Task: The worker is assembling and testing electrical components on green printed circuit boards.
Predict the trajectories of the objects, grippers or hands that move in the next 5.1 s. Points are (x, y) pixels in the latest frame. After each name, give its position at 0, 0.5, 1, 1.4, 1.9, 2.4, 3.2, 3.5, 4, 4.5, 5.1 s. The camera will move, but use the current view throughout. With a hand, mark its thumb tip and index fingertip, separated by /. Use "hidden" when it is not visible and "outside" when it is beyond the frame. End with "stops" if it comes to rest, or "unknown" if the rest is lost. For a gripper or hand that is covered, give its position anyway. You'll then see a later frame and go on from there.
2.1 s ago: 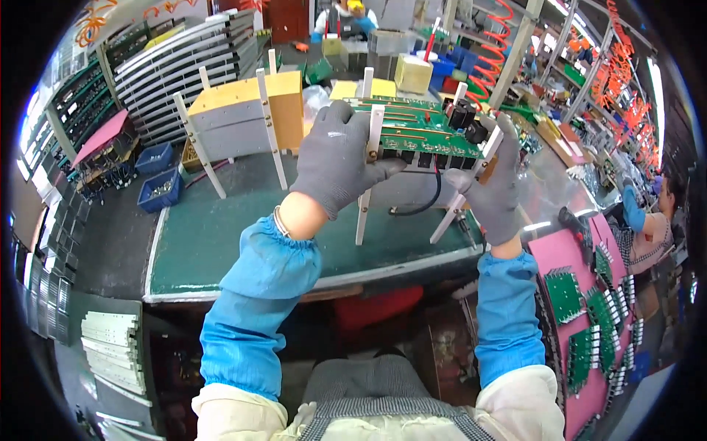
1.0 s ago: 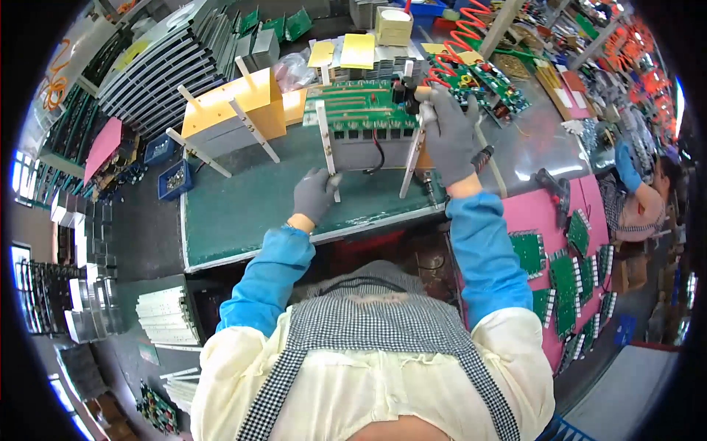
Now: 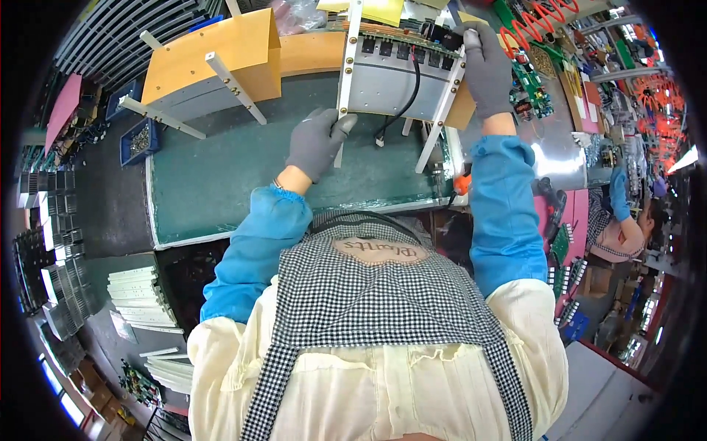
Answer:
right hand: (468, 34)/(466, 25) (465, 31)/(464, 22) (461, 23)/(459, 14) (441, 36)/(453, 18) (431, 54)/(458, 20) stops

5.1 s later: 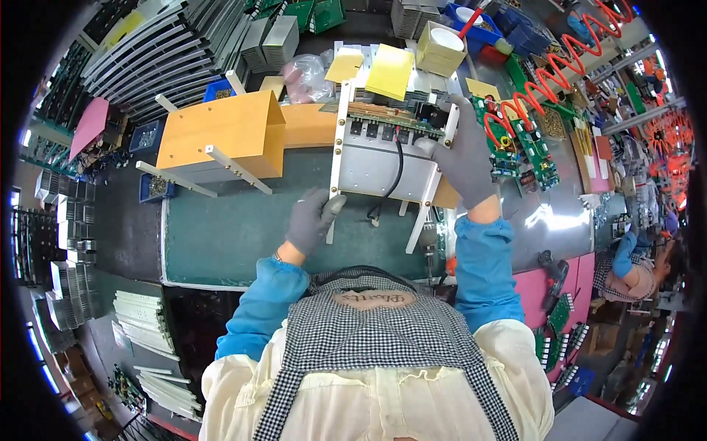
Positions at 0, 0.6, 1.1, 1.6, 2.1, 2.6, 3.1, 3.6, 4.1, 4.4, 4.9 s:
circuit board and heatsink assembly with white legs: (389, 158) (386, 156) (386, 152) (387, 150) (386, 154) (386, 154) (383, 160) (384, 151) (389, 158) (391, 152) (376, 149)
right hand: (420, 142)/(452, 98) (426, 141)/(452, 99) (422, 135)/(449, 95) (410, 132)/(447, 93) (412, 135)/(446, 95) (409, 139)/(452, 97) (394, 138)/(455, 105) (397, 127)/(456, 98) (446, 117)/(451, 101) (448, 112)/(448, 98) (429, 113)/(424, 102)

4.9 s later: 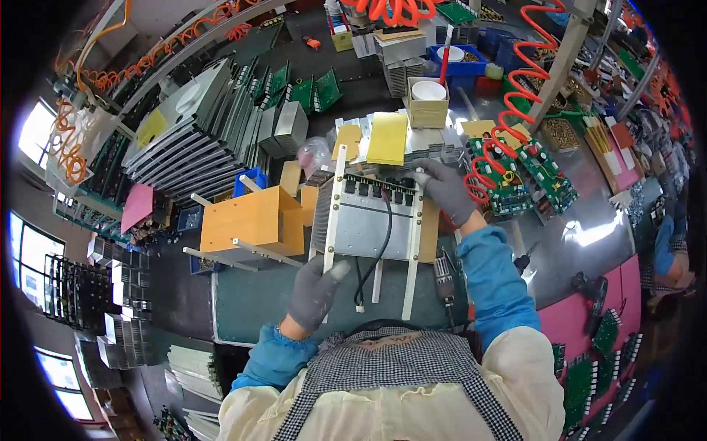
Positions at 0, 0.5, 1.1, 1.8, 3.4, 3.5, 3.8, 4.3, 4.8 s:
circuit board and heatsink assembly with white legs: (371, 223) (375, 219) (342, 115) (323, 84) (329, 70) (340, 66) (334, 63) stops
left hand: (346, 266)/(345, 265) (356, 259)/(354, 254) (297, 99)/(299, 118) (290, 58)/(295, 60) (302, 62)/(308, 68) (300, 63)/(302, 67) (312, 60)/(315, 63) stops
right hand: (417, 176)/(414, 166) (411, 296)/(406, 285) (397, 110)/(387, 116) (352, 58)/(350, 63) (353, 55)/(352, 58) (344, 56)/(344, 59) (357, 55)/(358, 58) stops

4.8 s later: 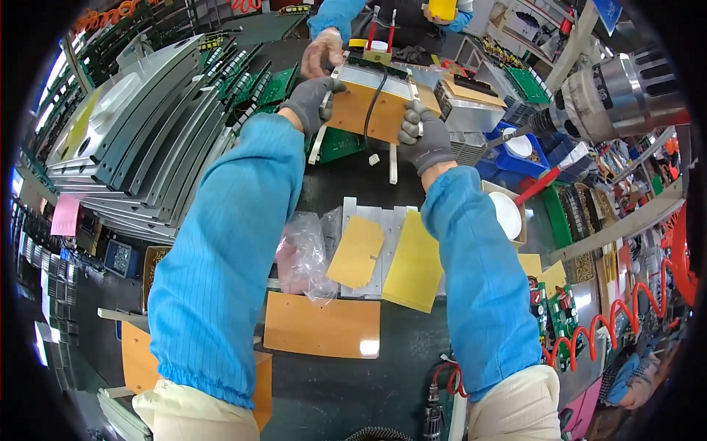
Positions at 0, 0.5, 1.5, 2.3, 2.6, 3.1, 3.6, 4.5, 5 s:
circuit board and heatsink assembly with white legs: (370, 105) (372, 98) (372, 93) (375, 97) (373, 93) (375, 89) (375, 91) (363, 87) (363, 86)
left hand: (339, 81)/(344, 86) (338, 51)/(348, 61) (328, 39)/(347, 53) (324, 41)/(337, 53) (328, 39)/(334, 51) (336, 29)/(337, 44) (332, 37)/(336, 54) (324, 37)/(328, 55) (323, 35)/(326, 54)
right hand: (415, 101)/(415, 107) (421, 87)/(421, 93) (422, 68)/(422, 73) (416, 73)/(414, 79) (419, 72)/(417, 79) (419, 71)/(420, 77) (420, 76)/(419, 82) stops

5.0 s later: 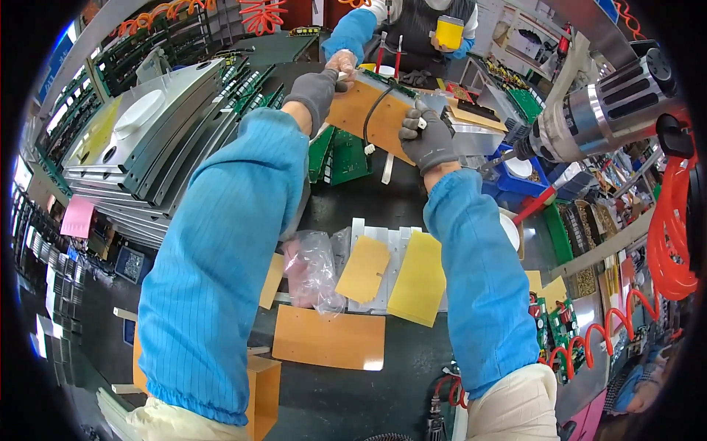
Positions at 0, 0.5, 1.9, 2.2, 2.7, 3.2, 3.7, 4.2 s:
circuit board and heatsink assembly with white legs: (373, 114) (374, 115) (371, 124) (376, 117) (387, 126) (388, 268) (458, 434) (370, 438)
left hand: (336, 64)/(339, 83) (334, 72)/(340, 89) (330, 95)/(332, 108) (331, 82)/(333, 96) (339, 82)/(335, 101) (340, 248)/(319, 281) outside outside
right hand: (421, 101)/(419, 108) (421, 104)/(418, 111) (414, 116)/(411, 120) (422, 108)/(420, 114) (442, 131)/(440, 141) (458, 263)/(442, 262) outside/(474, 439) outside

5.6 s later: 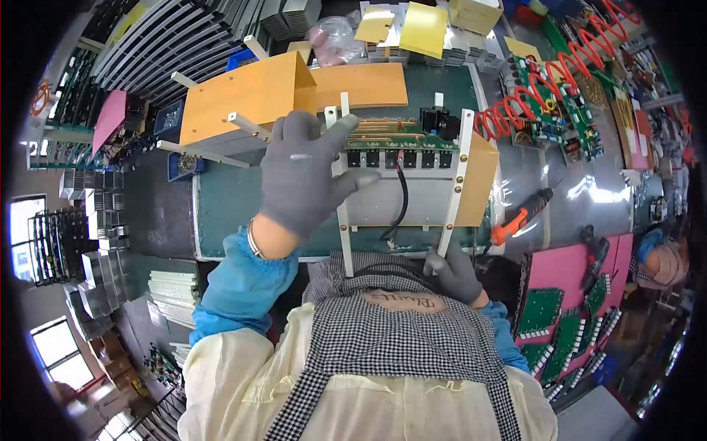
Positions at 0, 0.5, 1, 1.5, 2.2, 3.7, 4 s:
left hand: (362, 174)/(346, 118) (370, 171)/(349, 138) (369, 173)/(350, 139) (382, 173)/(349, 139) (382, 153)/(341, 129) (369, 221)/(356, 219) (371, 227)/(357, 226)
right hand: (432, 257)/(431, 241) (431, 257)/(430, 242) (431, 258)/(429, 243) (430, 256)/(428, 243) (430, 250)/(427, 234) (458, 203)/(469, 165) (362, 152)/(371, 111)

